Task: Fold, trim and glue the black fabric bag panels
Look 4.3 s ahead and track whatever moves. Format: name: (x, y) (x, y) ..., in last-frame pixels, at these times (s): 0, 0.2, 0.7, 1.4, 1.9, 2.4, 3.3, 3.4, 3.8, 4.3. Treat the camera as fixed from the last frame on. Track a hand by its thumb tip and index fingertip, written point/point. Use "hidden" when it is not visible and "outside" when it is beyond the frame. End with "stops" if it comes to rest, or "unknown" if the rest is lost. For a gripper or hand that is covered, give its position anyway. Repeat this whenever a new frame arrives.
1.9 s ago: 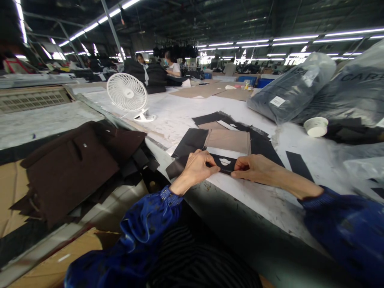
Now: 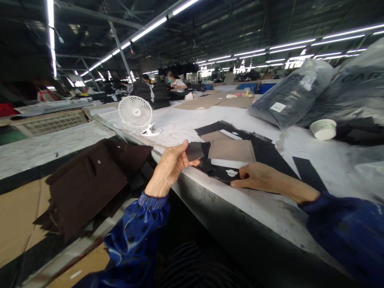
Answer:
black fabric panel with tan pocket: (231, 158) (232, 158) (226, 159) (219, 158) (221, 157) (227, 156) (238, 160) (239, 161) (242, 162) (244, 162)
left hand: (189, 139)/(195, 146) (193, 143)/(199, 140) (210, 199)/(220, 185) (209, 200)/(218, 184) (210, 197)/(218, 185) (209, 192)/(219, 184) (225, 196)/(225, 191) (226, 196)/(225, 190) (229, 194)/(226, 192) (225, 186)/(224, 191)
right hand: (232, 183)/(249, 185) (232, 183)/(249, 184) (239, 156)/(241, 160) (195, 163)/(205, 165) (195, 161)/(200, 164) (224, 147)/(224, 148) (250, 171)/(248, 171) (249, 177)/(247, 177) (242, 190)/(242, 193) (241, 188)/(242, 190)

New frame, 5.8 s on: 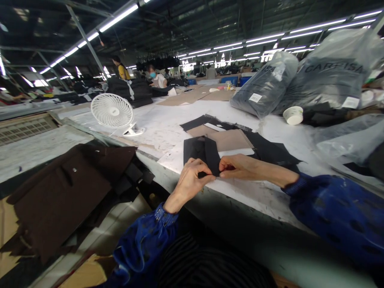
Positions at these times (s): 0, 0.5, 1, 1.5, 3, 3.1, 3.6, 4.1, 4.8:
black fabric panel with tan pocket: (233, 148) (232, 147) (236, 146) (232, 147) (227, 146) (226, 146) (226, 148) stops
left hand: (215, 178)/(211, 177) (211, 175)/(208, 178) (213, 166)/(213, 167) (205, 170)/(202, 173) (189, 162)/(192, 165) (186, 163)/(189, 165) (197, 172)/(194, 176) (182, 163)/(183, 164) (192, 174)/(192, 177)
right hand: (220, 175)/(223, 173) (220, 176)/(222, 173) (222, 170)/(222, 172) (218, 172)/(220, 171) (206, 172)/(210, 173) (206, 172)/(210, 172) (204, 173)/(209, 172) (199, 174)/(209, 172) (197, 173)/(208, 172)

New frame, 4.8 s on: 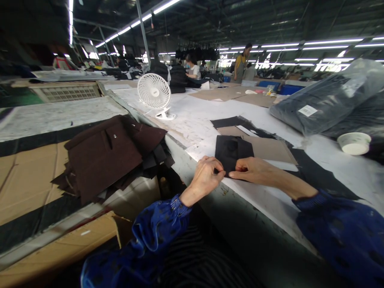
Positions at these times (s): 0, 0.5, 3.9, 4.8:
black fabric panel with tan pocket: (236, 130) (236, 130) (224, 152) (231, 211)
left hand: (222, 172)/(223, 176) (216, 166)/(216, 157) (164, 174)/(165, 167) (250, 172)/(244, 168)
right hand: (229, 173)/(239, 176) (229, 176)/(241, 180) (238, 175)/(230, 176) (278, 224)/(265, 214)

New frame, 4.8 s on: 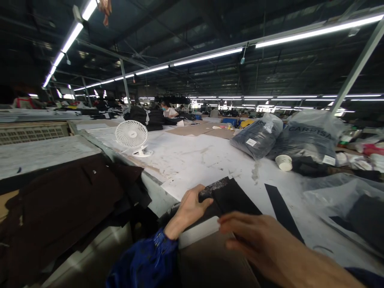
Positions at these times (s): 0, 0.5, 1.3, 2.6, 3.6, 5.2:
black fabric panel with tan pocket: (211, 244) (218, 266) (223, 270) (226, 270) (226, 269) (246, 252)
left hand: (212, 197)/(209, 194) (208, 221)/(206, 221) (211, 225)/(208, 226) (217, 217)/(213, 223) (181, 195)/(189, 202) (191, 216)/(193, 218)
right hand: (229, 238)/(220, 232) (223, 207)/(209, 192) (223, 215)/(212, 205) (223, 216)/(213, 206) (225, 208)/(231, 216) unknown

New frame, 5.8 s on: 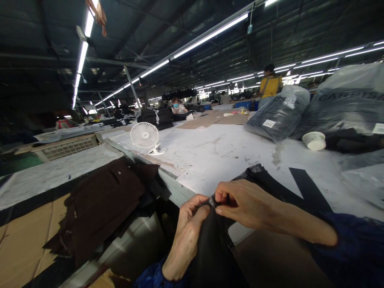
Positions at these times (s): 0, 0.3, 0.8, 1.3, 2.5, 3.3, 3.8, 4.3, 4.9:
black fabric panel with tan pocket: (267, 248) (267, 249) (266, 248) (265, 249) (260, 247) (267, 245) (255, 242) (255, 242) (240, 232)
black fabric strip: (308, 190) (308, 190) (308, 190) (308, 190) (308, 190) (308, 190) (308, 190) (309, 193) (311, 197)
left hand: (211, 204)/(217, 204) (212, 204)/(217, 204) (210, 206)/(214, 203) (213, 205)/(215, 207) (210, 205)/(209, 210) (208, 206)/(212, 207) (204, 200)/(200, 208) (194, 199)/(196, 200) (192, 198)/(190, 199)
right hand: (221, 208)/(222, 207) (219, 210)/(220, 206) (220, 211)/(218, 206) (222, 210)/(219, 205) (215, 211)/(216, 208) (217, 205)/(218, 207) (265, 157)/(259, 159) (298, 172)/(303, 170) (294, 172)/(304, 173)

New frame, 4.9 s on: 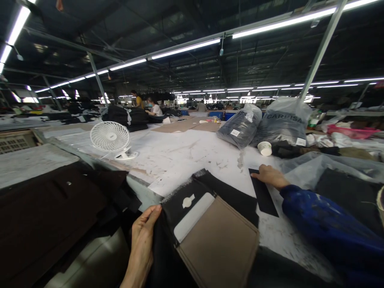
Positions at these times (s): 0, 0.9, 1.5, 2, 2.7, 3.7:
black fabric panel with tan pocket: (210, 232) (208, 204) (201, 205) (192, 209) stops
black fabric strip: (263, 193) (260, 186) (192, 222) (186, 229) stops
left hand: (164, 205)/(163, 206) (169, 211)/(168, 213) (150, 218)/(161, 214) (161, 218)/(165, 223) (151, 218)/(161, 221) (148, 217)/(163, 223)
right hand: (252, 173)/(258, 174) (244, 166)/(244, 166) (177, 211)/(167, 209) (171, 216)/(166, 218) (172, 216)/(165, 220) (172, 216)/(163, 221)

